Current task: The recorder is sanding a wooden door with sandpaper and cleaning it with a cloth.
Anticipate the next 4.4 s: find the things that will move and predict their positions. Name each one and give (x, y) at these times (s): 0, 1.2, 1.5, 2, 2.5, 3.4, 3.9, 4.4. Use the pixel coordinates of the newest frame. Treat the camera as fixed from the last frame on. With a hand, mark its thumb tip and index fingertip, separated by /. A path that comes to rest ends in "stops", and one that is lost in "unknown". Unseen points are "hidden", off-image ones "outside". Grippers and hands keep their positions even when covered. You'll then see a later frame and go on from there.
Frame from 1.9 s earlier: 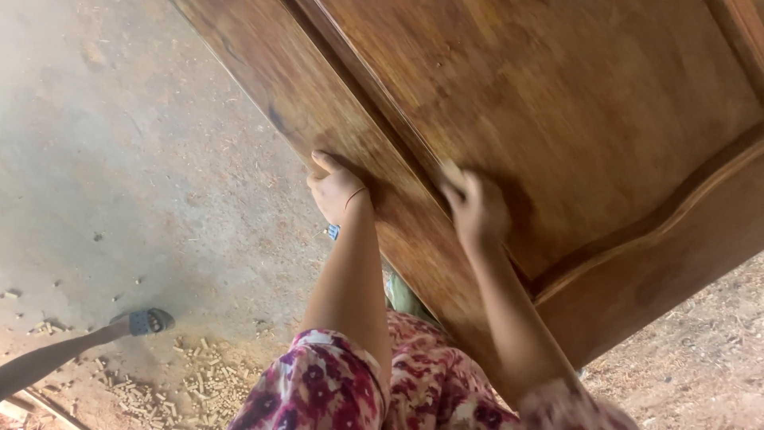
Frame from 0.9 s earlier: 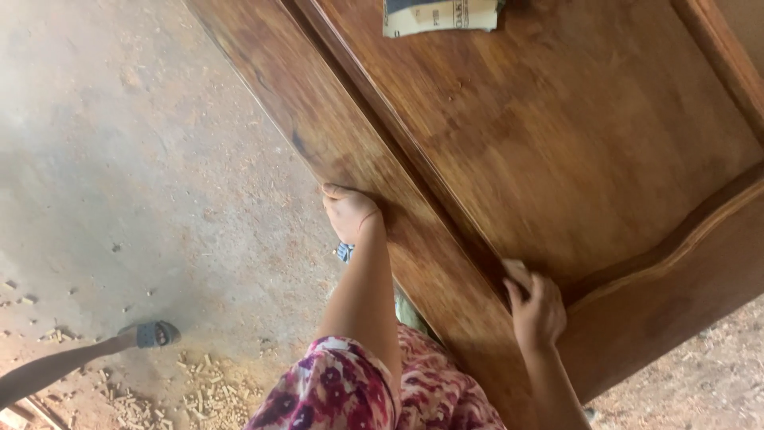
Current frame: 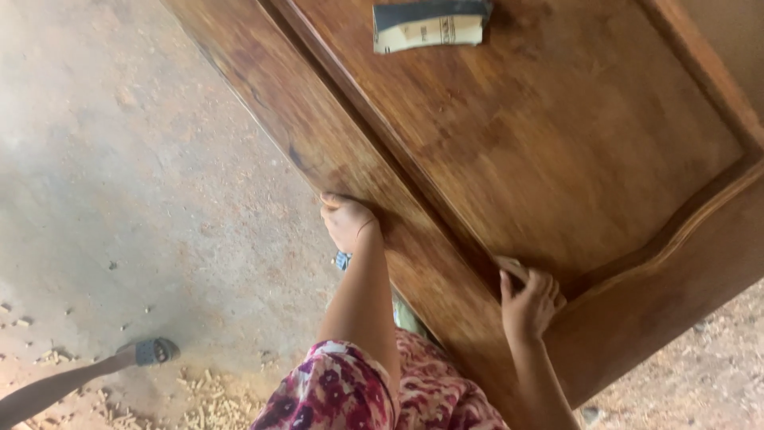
small folded tan sandpaper piece: (509, 265) (501, 251) (469, 213) (471, 221) (406, 130) (462, 216) (411, 155) (454, 184)
right hand: (501, 274)/(527, 272) (491, 250)/(507, 254) (462, 211)/(472, 213) (467, 221)/(477, 223) (401, 140)/(411, 129) (459, 213)/(470, 223) (413, 156)/(417, 153) (449, 189)/(461, 190)

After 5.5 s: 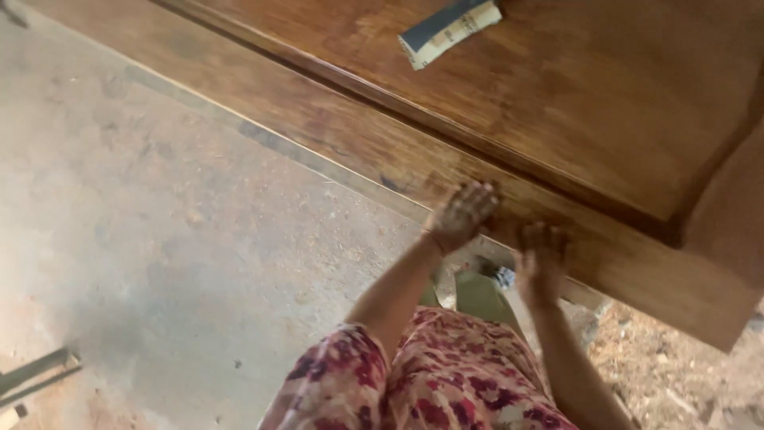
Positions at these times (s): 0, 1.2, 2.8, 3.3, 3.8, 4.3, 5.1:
small folded tan sandpaper piece: hidden hidden (597, 222) (537, 209) (562, 198) (604, 224) (571, 196)
left hand: (487, 228)/(498, 196) (499, 224)/(499, 181) (369, 117)/(333, 113) (525, 212)/(541, 190) (541, 199)/(553, 185) (593, 229)/(602, 211) (569, 204)/(565, 194)
right hand: (517, 250)/(524, 228) (531, 229)/(548, 204) (600, 233)/(606, 237) (535, 215)/(534, 208) (678, 300)/(694, 335) (680, 311)/(693, 341) (699, 312)/(711, 338)

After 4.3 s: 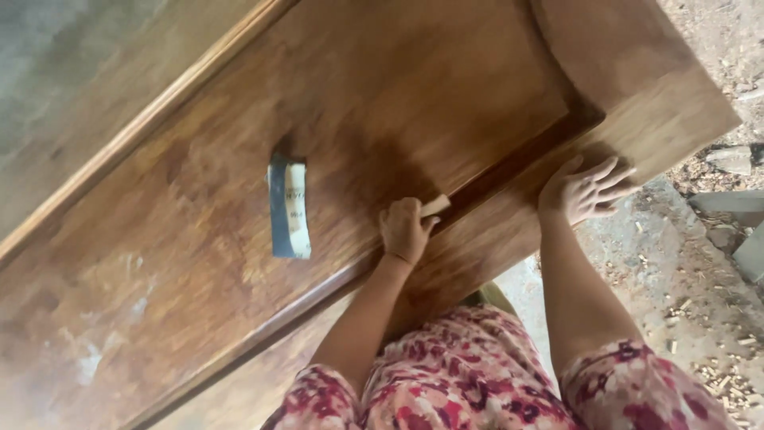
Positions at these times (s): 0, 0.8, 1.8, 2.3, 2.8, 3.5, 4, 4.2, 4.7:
small folded tan sandpaper piece: (434, 205) (384, 239) (409, 230) (394, 230) (455, 198) (426, 220) (386, 242) (399, 244) (427, 224)
left hand: (435, 216)/(419, 204) (391, 243)/(377, 247) (413, 225)/(404, 228) (394, 240)/(387, 231) (454, 199)/(447, 199) (418, 224)/(419, 228) (389, 244)/(378, 245) (401, 238)/(394, 244) (425, 227)/(418, 232)

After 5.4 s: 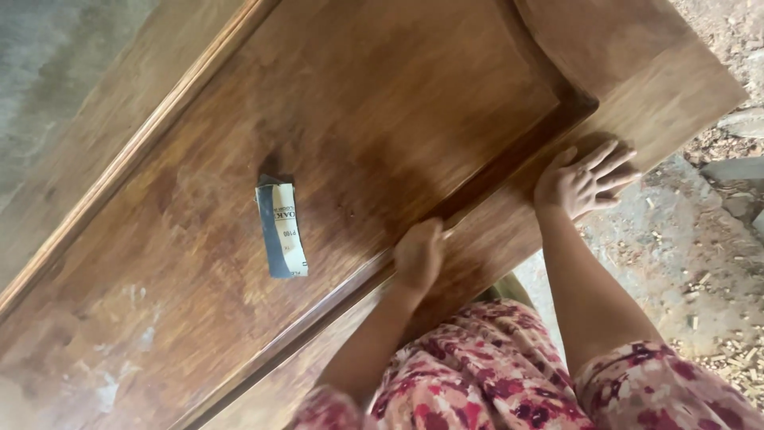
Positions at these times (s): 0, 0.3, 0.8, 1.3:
small folded tan sandpaper piece: (445, 234) (474, 214) (582, 92) (517, 173)
left hand: (441, 235)/(443, 238) (465, 219)/(464, 221) (574, 102)/(569, 111) (495, 187)/(494, 193)
right hand: (577, 146)/(623, 139) (576, 147)/(622, 139) (560, 154)/(615, 135) (572, 145)/(617, 138)

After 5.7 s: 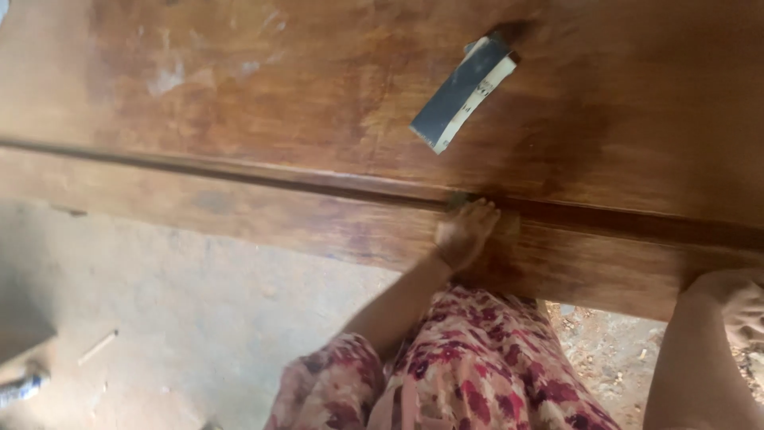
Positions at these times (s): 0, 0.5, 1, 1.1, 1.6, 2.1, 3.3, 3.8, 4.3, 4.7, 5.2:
small folded tan sandpaper piece: (504, 225) (397, 217) (477, 224) (420, 206) (478, 194) (445, 164) (450, 177) (438, 187) (436, 174) (429, 165) (437, 169)
left hand: (483, 220)/(491, 207) (403, 195)/(402, 187) (470, 231)/(476, 208) (429, 233)/(428, 191) (464, 185)/(466, 186) (432, 167)/(437, 139) (438, 181)/(439, 171) (436, 183)/(432, 177) (429, 189)/(426, 158) (418, 172)/(413, 150) (421, 173)/(428, 161)

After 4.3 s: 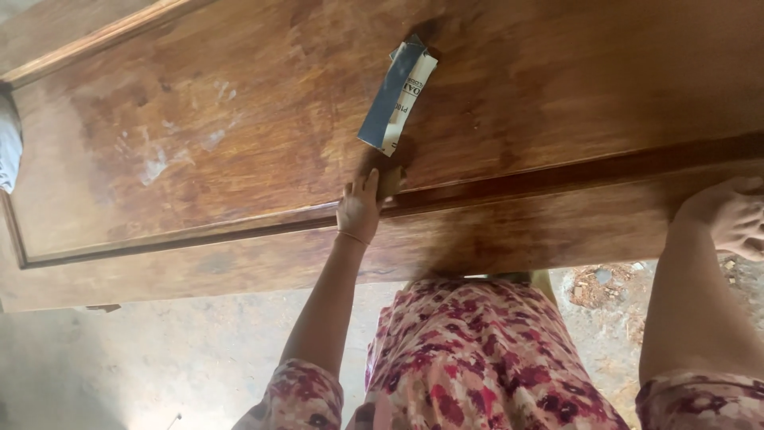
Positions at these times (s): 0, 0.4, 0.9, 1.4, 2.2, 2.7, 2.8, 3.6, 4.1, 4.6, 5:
small folded tan sandpaper piece: (390, 180) (382, 174) (391, 175) (403, 193) (409, 205) (415, 205) (416, 204) (563, 188) (534, 194) (697, 172) (595, 190)
left hand: (388, 197)/(375, 169) (375, 184)/(362, 166) (377, 184)/(379, 171) (411, 195)/(400, 189) (405, 204)/(410, 195) (408, 201)/(412, 195) (407, 195)/(413, 193) (541, 179)/(550, 178) (517, 190)/(529, 182) (681, 155)/(670, 166) (578, 177)/(587, 178)
right hand: (741, 186)/(762, 197) (748, 191)/outside (737, 187)/outside (739, 199)/outside (755, 187)/outside (725, 207)/outside (737, 195)/outside (757, 185)/outside (758, 189)/outside (747, 193)/outside (743, 191)/outside

